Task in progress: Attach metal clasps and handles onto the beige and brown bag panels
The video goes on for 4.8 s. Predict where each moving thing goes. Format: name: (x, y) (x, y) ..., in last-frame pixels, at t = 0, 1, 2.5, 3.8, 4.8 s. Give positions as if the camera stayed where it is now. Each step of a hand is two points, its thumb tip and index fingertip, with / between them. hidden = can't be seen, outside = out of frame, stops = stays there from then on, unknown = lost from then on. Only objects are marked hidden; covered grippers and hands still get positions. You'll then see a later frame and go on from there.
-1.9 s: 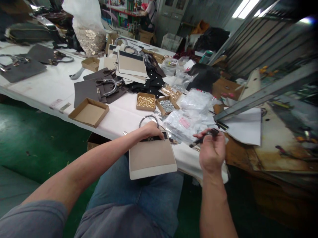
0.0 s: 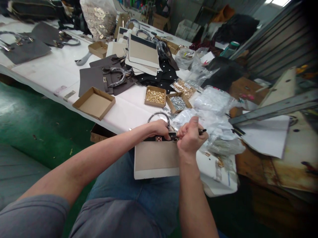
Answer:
black-handled pliers: (189, 135) (191, 136) (188, 134) (191, 143) (184, 123)
left hand: (170, 141)/(168, 135) (176, 135)/(170, 131) (172, 136)/(166, 133) (172, 137)/(168, 134) unknown
right hand: (198, 116)/(188, 133) (200, 116)/(191, 135) (197, 116)/(192, 135) (213, 127)/(197, 144) (187, 95)/(189, 111)

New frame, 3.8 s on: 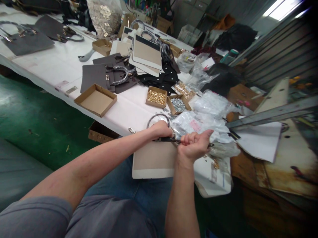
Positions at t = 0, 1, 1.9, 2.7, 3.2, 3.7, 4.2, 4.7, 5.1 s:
black-handled pliers: (191, 143) (186, 123) hidden hidden (187, 138) (196, 141) (188, 140) (188, 138) (191, 137)
right hand: (213, 129)/(196, 145) (189, 98)/(190, 112) unknown

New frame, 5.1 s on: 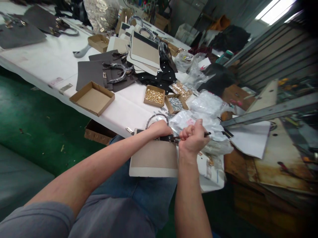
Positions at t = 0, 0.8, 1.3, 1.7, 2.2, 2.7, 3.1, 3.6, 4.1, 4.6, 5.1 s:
beige and brown bag panel with handle: (154, 155) (153, 156) (152, 156) (156, 155) (155, 157) (157, 157) (157, 155) (159, 153) (158, 152) (164, 156) (161, 170)
black-handled pliers: (191, 136) (188, 136) (190, 139) (222, 146) (206, 159) (203, 158) (204, 156) (211, 161) stops
left hand: (171, 134)/(165, 131) (171, 134)/(166, 132) (173, 134)/(166, 133) (175, 133)/(168, 133) (176, 132)/(167, 133) (179, 132)/(169, 134) (179, 133)/(169, 133) (181, 129)/(174, 131) (149, 133)/(147, 126) (148, 146)/(150, 146) (130, 166)/(140, 164)
right hand: (202, 118)/(195, 137) (193, 118)/(187, 134) (199, 121)/(190, 137) (229, 137)/(226, 144) (204, 164)/(198, 158) (200, 158)/(196, 150) (203, 156)/(203, 147) (178, 139)/(174, 136) (177, 138)/(175, 137) (181, 162)/(180, 153) (190, 192)/(179, 186)

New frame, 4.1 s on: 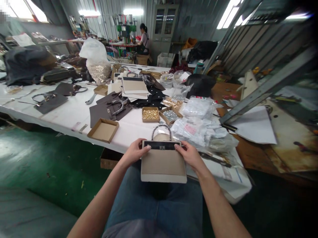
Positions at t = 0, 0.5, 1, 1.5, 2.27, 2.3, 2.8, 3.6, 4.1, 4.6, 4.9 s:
beige and brown bag panel with handle: (163, 162) (164, 162) (165, 175) (164, 176) (168, 158) (169, 157) (167, 161) (168, 159) (169, 150) (167, 151) (165, 151)
beige tape strip: hidden hidden hidden hidden hidden hidden hidden hidden hidden (178, 173) (189, 172)
left hand: (150, 147)/(148, 142) (148, 156)/(149, 156) (139, 178)/(146, 174) (138, 181)/(143, 179) (152, 139)/(151, 140) (152, 139)/(152, 140) (153, 139)/(151, 136) (153, 139)/(150, 136) (154, 129)/(153, 132) (153, 132)/(151, 136) (155, 130)/(153, 134)
right hand: (175, 145)/(175, 145) (182, 165)/(180, 158) (194, 190)/(181, 184) (194, 195)/(183, 189) (179, 143)/(179, 133) (179, 143)/(179, 133) (179, 144)/(177, 136) (179, 140)/(178, 132) (180, 134)/(178, 129) (185, 136)/(184, 132) (193, 155)/(199, 152)

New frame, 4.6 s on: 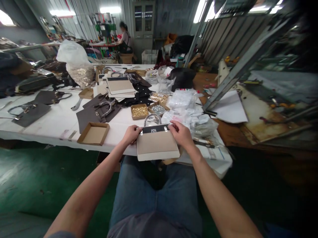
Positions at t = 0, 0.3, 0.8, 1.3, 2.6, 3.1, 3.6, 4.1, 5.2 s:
beige and brown bag panel with handle: (157, 143) (154, 143) (156, 146) (158, 148) (159, 153) (158, 153) (156, 151) stops
beige tape strip: (169, 161) (178, 158) (185, 139) (181, 128) (161, 111) (167, 120) (159, 128) (138, 142) (143, 158)
left hand: (142, 128)/(141, 131) (144, 126)/(143, 129) (146, 128)/(144, 132) (145, 131)/(145, 134) (147, 132)/(147, 133) (146, 132)/(143, 131) (139, 121)/(144, 115) (107, 136)/(111, 131) (136, 164)/(135, 177)
right hand: (171, 127)/(171, 123) (181, 142)/(186, 139) (183, 124)/(184, 125) (175, 108)/(178, 108) (153, 94)/(151, 82) (152, 111)/(149, 101) (149, 133)/(146, 112) (163, 157)/(161, 154) (156, 169)/(163, 154)

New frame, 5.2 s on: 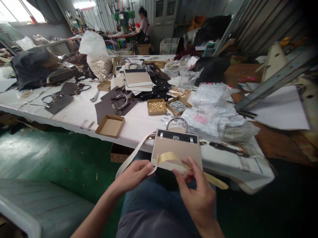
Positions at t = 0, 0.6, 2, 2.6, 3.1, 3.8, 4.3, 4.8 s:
beige and brown bag panel with handle: (176, 150) (176, 150) (176, 152) (172, 152) stops
beige tape strip: (161, 159) (137, 151) (122, 148) (123, 142) (128, 137) (129, 137) stops
left hand: (155, 165)/(152, 177) (165, 163)/(162, 168) (165, 138)/(165, 143) (167, 142)/(162, 147) (164, 135)/(161, 139) (163, 136)/(160, 139) (164, 136)/(161, 139) (167, 141)/(165, 142)
right hand: (177, 173)/(188, 159) (157, 171)/(153, 175) (188, 137)/(191, 128) (177, 141)/(176, 141) (173, 134)/(172, 128) (172, 135)/(173, 133) (168, 136)/(169, 136) (168, 136)/(168, 138)

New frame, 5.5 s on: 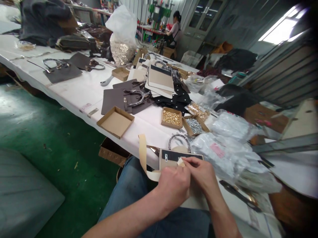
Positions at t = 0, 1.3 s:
beige tape strip: (145, 162) (138, 155)
left hand: (183, 179)/(186, 177) (184, 162)/(181, 170)

